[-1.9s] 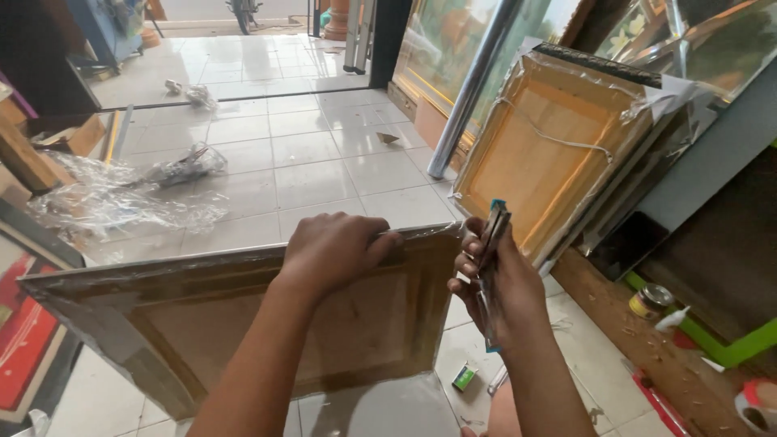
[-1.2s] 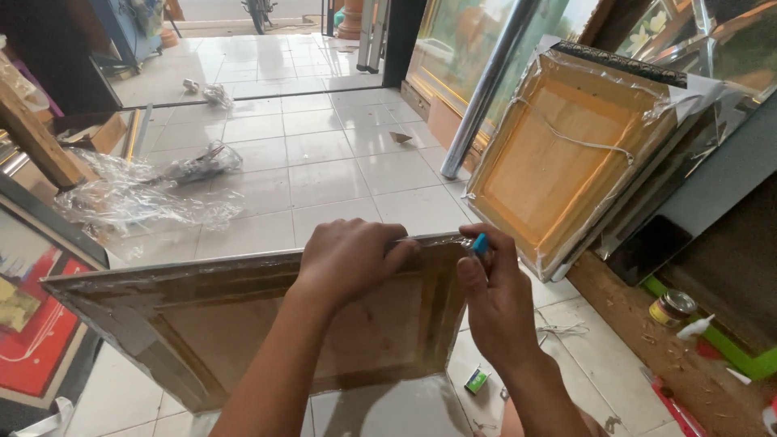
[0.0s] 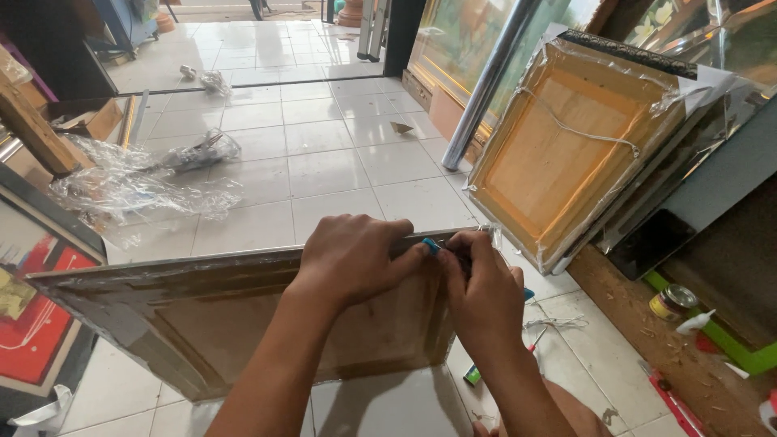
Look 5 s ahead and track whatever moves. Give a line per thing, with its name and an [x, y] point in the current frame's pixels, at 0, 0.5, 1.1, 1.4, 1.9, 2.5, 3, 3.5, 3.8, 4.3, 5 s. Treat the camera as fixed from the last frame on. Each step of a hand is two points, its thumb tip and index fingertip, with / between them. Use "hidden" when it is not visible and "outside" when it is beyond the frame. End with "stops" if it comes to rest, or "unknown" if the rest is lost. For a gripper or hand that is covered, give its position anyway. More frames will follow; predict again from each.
metal stapler with blue tips: [456, 257] [555, 251] [514, 263] [506, 250] [503, 262] [522, 249] [519, 238] [517, 289] [518, 262] [496, 249] [511, 272]
left hand: [417, 249]/[398, 251] [436, 273]/[399, 247] [472, 267]/[454, 236] [481, 258]/[457, 242] [468, 233]/[460, 243] [465, 227]/[447, 237] [468, 234]/[450, 242] [465, 237]/[451, 241] [466, 239]/[453, 241] [472, 241]/[451, 243] [476, 255]/[451, 246]
right hand: [441, 251]/[452, 242] [504, 238]/[512, 229] [492, 242]/[492, 239] [494, 239]/[490, 236] [487, 244]/[485, 242] [529, 212]/[505, 205] [521, 240]/[500, 226] [555, 232]/[529, 267] [535, 243]/[504, 244] [490, 251]/[505, 251] [481, 263]/[502, 250]

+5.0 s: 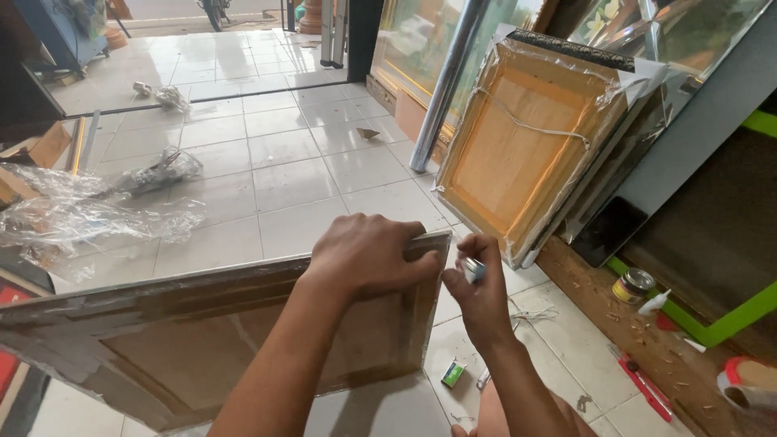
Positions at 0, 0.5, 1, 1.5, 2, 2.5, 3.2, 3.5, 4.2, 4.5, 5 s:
metal stapler with blue tips: [472, 271] [468, 263] [423, 318] [460, 291] [459, 241] [444, 244] [457, 278] [469, 278] [456, 252] [443, 245] [444, 245]
left hand: [434, 258]/[412, 250] [419, 246]/[412, 238] [429, 236]/[414, 250] [422, 237]/[400, 241] [418, 239]/[402, 235] [419, 242]/[404, 239] [426, 248]/[403, 245] [418, 243]/[401, 239] [420, 244]/[406, 236] [424, 247]/[403, 243] [429, 247]/[404, 246]
right hand: [442, 265]/[463, 249] [438, 243]/[448, 244] [445, 249]/[434, 284] [504, 227]/[479, 260] [457, 246]/[460, 217] [452, 246]/[450, 246] [475, 252]/[462, 247] [502, 238]/[464, 245] [473, 253]/[467, 244] [451, 249]/[453, 243] [444, 249]/[449, 247]

